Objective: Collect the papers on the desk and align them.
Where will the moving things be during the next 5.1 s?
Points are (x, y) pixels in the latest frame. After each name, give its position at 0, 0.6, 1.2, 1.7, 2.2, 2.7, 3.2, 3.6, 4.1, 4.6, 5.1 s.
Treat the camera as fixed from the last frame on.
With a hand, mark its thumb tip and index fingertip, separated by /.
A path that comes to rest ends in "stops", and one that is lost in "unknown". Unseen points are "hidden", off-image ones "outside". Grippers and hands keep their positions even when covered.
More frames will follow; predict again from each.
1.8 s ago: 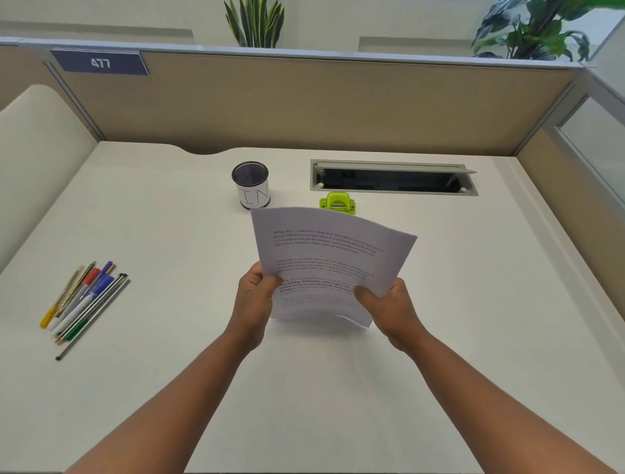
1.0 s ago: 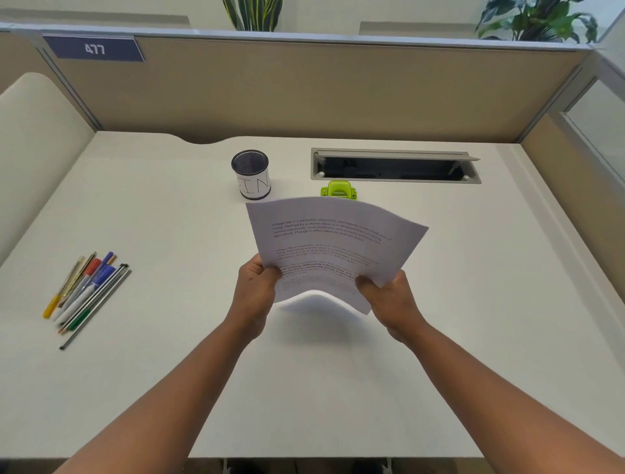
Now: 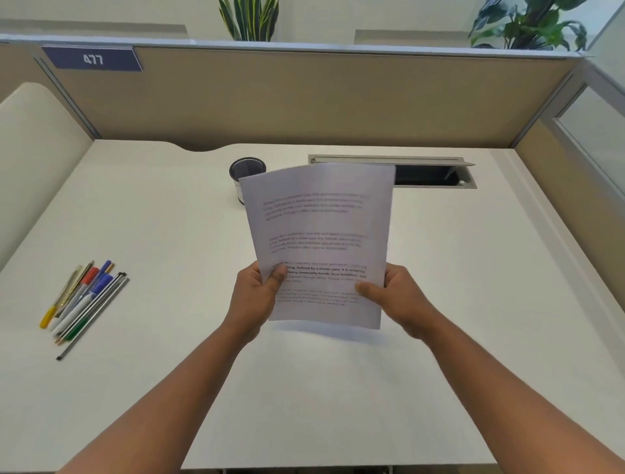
stack of printed white papers: (321, 246) (305, 222) (320, 268) (326, 246) (320, 252) (323, 255) (322, 253) (317, 258) (326, 241) (324, 251) (324, 238)
left hand: (282, 265)/(288, 261) (291, 262)/(289, 250) (259, 256)/(205, 227) (265, 264)/(272, 254) (279, 287)/(287, 280) (277, 290)/(285, 283) (277, 288)/(289, 283) (271, 276)/(277, 267) (290, 286)/(287, 268) (291, 256)/(248, 216) (283, 253)/(295, 245)
right hand: (360, 286)/(351, 273) (344, 278)/(347, 259) (378, 277)/(371, 266) (376, 274)/(373, 269) (360, 303)/(362, 310) (363, 303)/(368, 309) (367, 302)/(368, 306) (374, 280)/(410, 268) (352, 269)/(352, 256) (365, 259)/(356, 250) (360, 264)/(352, 255)

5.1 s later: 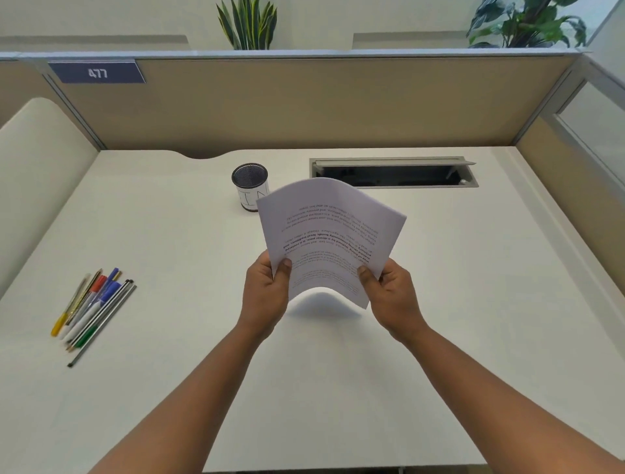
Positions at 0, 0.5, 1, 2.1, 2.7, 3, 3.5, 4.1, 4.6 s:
stack of printed white papers: (325, 240) (327, 251) (328, 248) (316, 234) (318, 247) (322, 237) (321, 252) (322, 250) (302, 255)
left hand: (285, 257)/(297, 248) (290, 269)/(298, 257) (291, 266)/(300, 258) (267, 261)/(228, 256) (263, 261)/(262, 247) (272, 266)/(271, 254) (276, 282)/(283, 275) (275, 285)/(280, 276) (267, 276)/(272, 266)
right hand: (362, 266)/(354, 257) (360, 280)/(347, 271) (360, 282)/(347, 276) (369, 260)/(367, 247) (375, 265)/(370, 257) (371, 272)/(365, 269) (364, 292)/(358, 295) (366, 295)/(362, 298) (377, 270)/(397, 245)

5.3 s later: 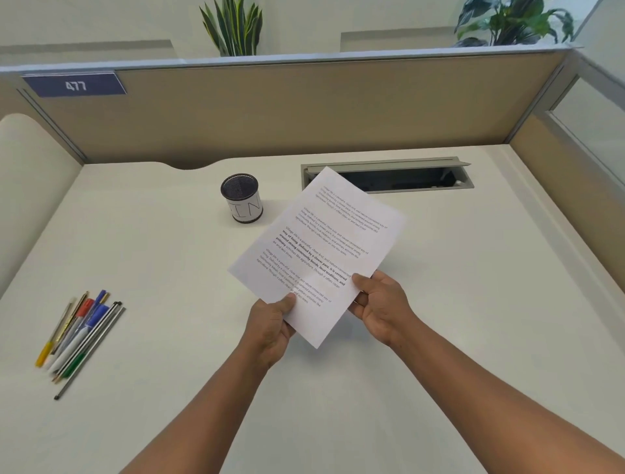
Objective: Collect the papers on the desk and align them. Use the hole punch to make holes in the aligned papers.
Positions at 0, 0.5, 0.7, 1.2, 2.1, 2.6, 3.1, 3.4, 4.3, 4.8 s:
stack of printed white papers: (318, 254) (348, 262) (353, 270) (362, 261) (390, 256) (374, 270) (361, 316) (358, 323) (348, 314) (346, 314)
lime green hole punch: (330, 209) (330, 209) (330, 209) (330, 209) (336, 204) (307, 251) (292, 313) (292, 320) stops
left hand: (294, 299)/(289, 279) (286, 271)/(267, 264) (305, 256)/(301, 256) (324, 245)/(332, 245) (337, 194)/(329, 203) (301, 243)/(292, 254) (286, 298)/(273, 311) (288, 304)/(275, 317) stops
right hand: (352, 280)/(349, 271) (386, 277)/(379, 268) (392, 281)/(383, 272) (400, 270)/(391, 263) (425, 265)/(417, 257) (411, 274)/(401, 267) (401, 316)/(389, 310) (399, 322)/(387, 316) (387, 314)/(377, 308) (385, 314)/(375, 307)

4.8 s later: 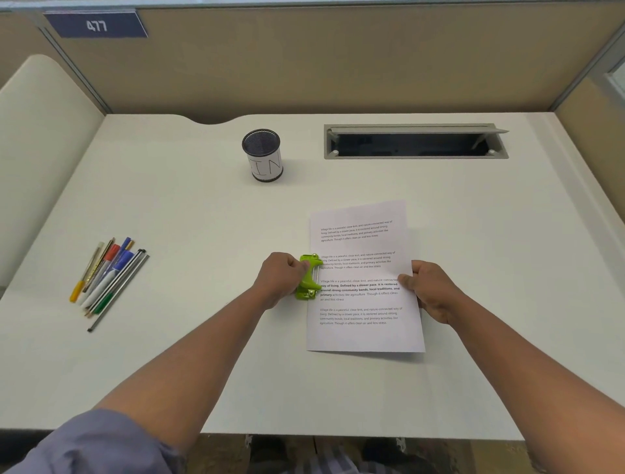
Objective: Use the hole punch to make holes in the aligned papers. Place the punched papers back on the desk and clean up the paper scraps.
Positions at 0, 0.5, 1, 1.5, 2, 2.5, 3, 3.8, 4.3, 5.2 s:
stack of printed white papers: (361, 277) (360, 278) (361, 279) (361, 278) (362, 281) (362, 280) (361, 280) (361, 278) (373, 282) (451, 252)
lime green hole punch: (309, 277) (309, 277) (308, 277) (308, 277) (309, 277) (309, 278) (308, 277) (310, 276) (307, 276) (341, 273)
left hand: (306, 262)/(293, 273) (305, 262)/(293, 273) (306, 262)/(298, 273) (306, 263)/(300, 271) (306, 263)/(300, 271) (311, 267)/(299, 266) (313, 274)/(292, 262) (304, 270)/(300, 266) (297, 270)/(295, 263) (415, 234)/(406, 219)
right hand: (401, 279)/(391, 272) (401, 281)/(390, 275) (400, 280)/(390, 273) (401, 280)/(390, 273) (400, 281)/(389, 274) (400, 281)/(391, 274) (399, 281)/(390, 274) (402, 277)/(391, 270) (414, 285)/(403, 279) (502, 273)/(492, 259)

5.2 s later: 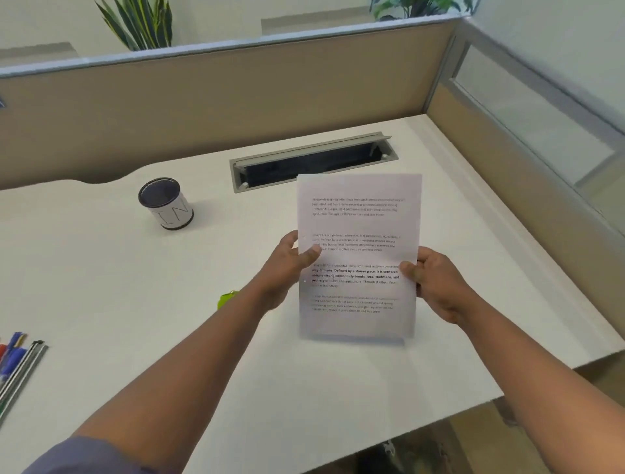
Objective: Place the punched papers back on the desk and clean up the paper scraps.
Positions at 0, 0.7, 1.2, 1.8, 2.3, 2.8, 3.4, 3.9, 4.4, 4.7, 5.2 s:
stack of printed white papers: (358, 257) (397, 227) (398, 229) (368, 199) (380, 207) (377, 238) (377, 233) (408, 238) (430, 255) stops
left hand: (322, 249)/(313, 236) (355, 235)/(358, 222) (360, 236)/(365, 225) (350, 235)/(346, 222) (341, 235)/(316, 230) (327, 228)/(325, 214) (329, 248)/(331, 238) (357, 216)/(357, 202) (402, 217)/(405, 204) (401, 222)/(408, 208) (400, 222)/(405, 209)
right hand: (405, 264)/(394, 254) (423, 260)/(420, 246) (424, 264)/(418, 251) (415, 270)/(418, 257) (423, 256)/(425, 242) (440, 258)/(437, 248) (428, 276)/(424, 266) (460, 281)/(457, 268) (467, 308)/(474, 300) (463, 299)/(490, 291) (440, 304)/(459, 278)

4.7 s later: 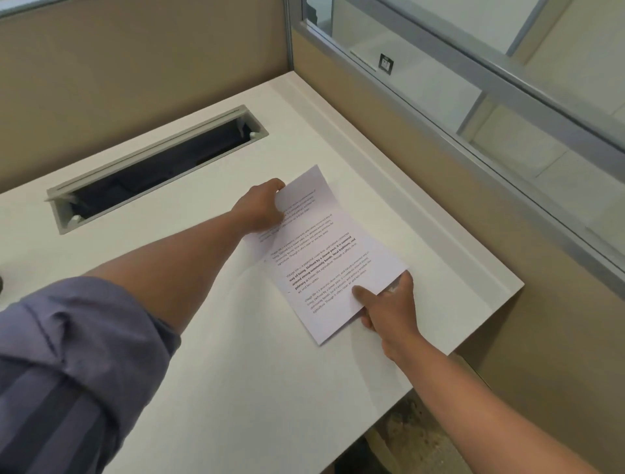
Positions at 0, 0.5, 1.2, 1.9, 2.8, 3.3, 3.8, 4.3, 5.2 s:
lime green hole punch: outside outside outside outside outside outside (11, 459) outside (7, 445)
left hand: (278, 215)/(284, 195) (278, 214)/(282, 197) (298, 277)/(289, 228) (254, 284)/(248, 242) (57, 406)/(37, 427) (73, 408)/(36, 423) (63, 419)/(28, 438) outside outside
right hand: (356, 290)/(384, 270) (333, 303)/(351, 264) (329, 305)/(347, 268) (291, 306)/(307, 267) (84, 455)/(69, 373) (92, 442)/(73, 363) (87, 452)/(58, 370) (97, 442)/(69, 363) (93, 434)/(98, 432)

